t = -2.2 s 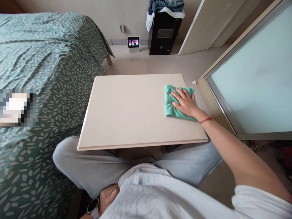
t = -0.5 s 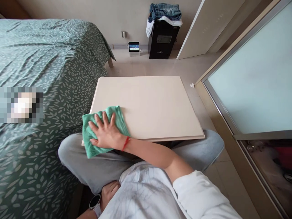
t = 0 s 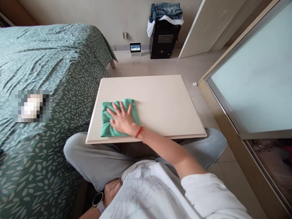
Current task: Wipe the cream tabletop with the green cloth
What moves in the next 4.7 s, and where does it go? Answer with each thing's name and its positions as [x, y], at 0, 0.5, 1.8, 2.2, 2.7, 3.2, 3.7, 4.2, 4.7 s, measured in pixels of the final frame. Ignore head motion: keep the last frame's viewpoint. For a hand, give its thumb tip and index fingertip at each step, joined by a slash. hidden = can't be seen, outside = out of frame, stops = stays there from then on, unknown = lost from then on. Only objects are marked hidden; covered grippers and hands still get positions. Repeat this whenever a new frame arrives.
green cloth: [120, 117] [187, 114] [178, 100] [176, 98] [105, 103] [145, 93] [175, 90] [110, 95] [110, 87]
right hand: [111, 120]/[107, 110] [182, 109]/[184, 100] [170, 98]/[168, 90] [165, 96]/[169, 88] [93, 107]/[93, 98] [138, 93]/[137, 85] [167, 88]/[169, 81] [101, 97]/[101, 88] [104, 86]/[104, 81]

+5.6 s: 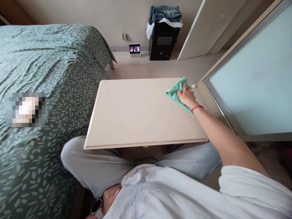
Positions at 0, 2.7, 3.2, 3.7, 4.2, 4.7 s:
green cloth: [181, 94] [122, 98] [141, 102] [182, 108] [101, 124] [173, 111]
right hand: [179, 90]/[183, 84] [111, 101]/[114, 90] [133, 105]/[128, 96] [173, 103]/[178, 96] [87, 129]/[86, 117] [163, 109]/[164, 100]

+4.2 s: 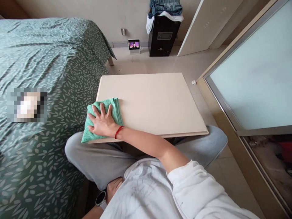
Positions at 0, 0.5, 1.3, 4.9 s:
green cloth: [103, 120] [174, 106] [99, 130] [123, 99]
right hand: [89, 124]/[88, 113] [164, 104]/[165, 96] [80, 140]/[84, 123] [112, 103]/[113, 91]

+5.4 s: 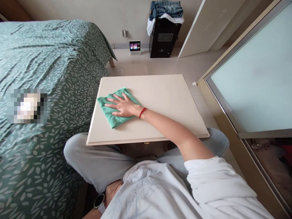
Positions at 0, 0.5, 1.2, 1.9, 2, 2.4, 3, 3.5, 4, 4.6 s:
green cloth: [119, 107] [182, 100] [104, 121] [186, 114] [171, 115] [98, 132] [182, 126] [180, 88] [133, 83] [115, 97]
right hand: [113, 114]/[104, 106] [175, 95]/[178, 89] [95, 128]/[88, 120] [175, 109]/[180, 102] [159, 112]/[165, 104] [83, 142]/[83, 128] [170, 128]/[167, 116] [176, 85]/[180, 80] [124, 85]/[126, 76] [112, 103]/[103, 97]

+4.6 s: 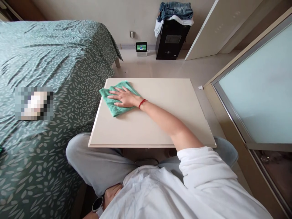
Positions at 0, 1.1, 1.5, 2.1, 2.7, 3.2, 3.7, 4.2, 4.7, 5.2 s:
green cloth: [120, 98] [109, 113] [160, 100] [130, 109] [159, 108] [176, 117] [101, 134] [191, 135] [185, 87] [115, 88]
right hand: [116, 104]/[108, 97] [102, 119]/[95, 110] [152, 102]/[149, 93] [120, 113]/[122, 101] [151, 112]/[147, 101] [164, 117]/[169, 106] [88, 147]/[84, 134] [180, 139]/[174, 126] [180, 84]/[186, 80] [105, 93]/[105, 83]

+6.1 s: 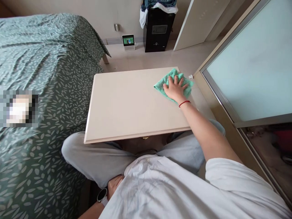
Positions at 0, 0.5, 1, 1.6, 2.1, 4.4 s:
green cloth: [174, 86] [100, 114] [171, 93] [115, 110] [120, 123] [167, 81]
right hand: [164, 84]/[168, 77] [89, 124]/[82, 115] [162, 94]/[161, 86] [103, 118]/[101, 105] [111, 135]/[104, 121] [156, 82]/[159, 74]

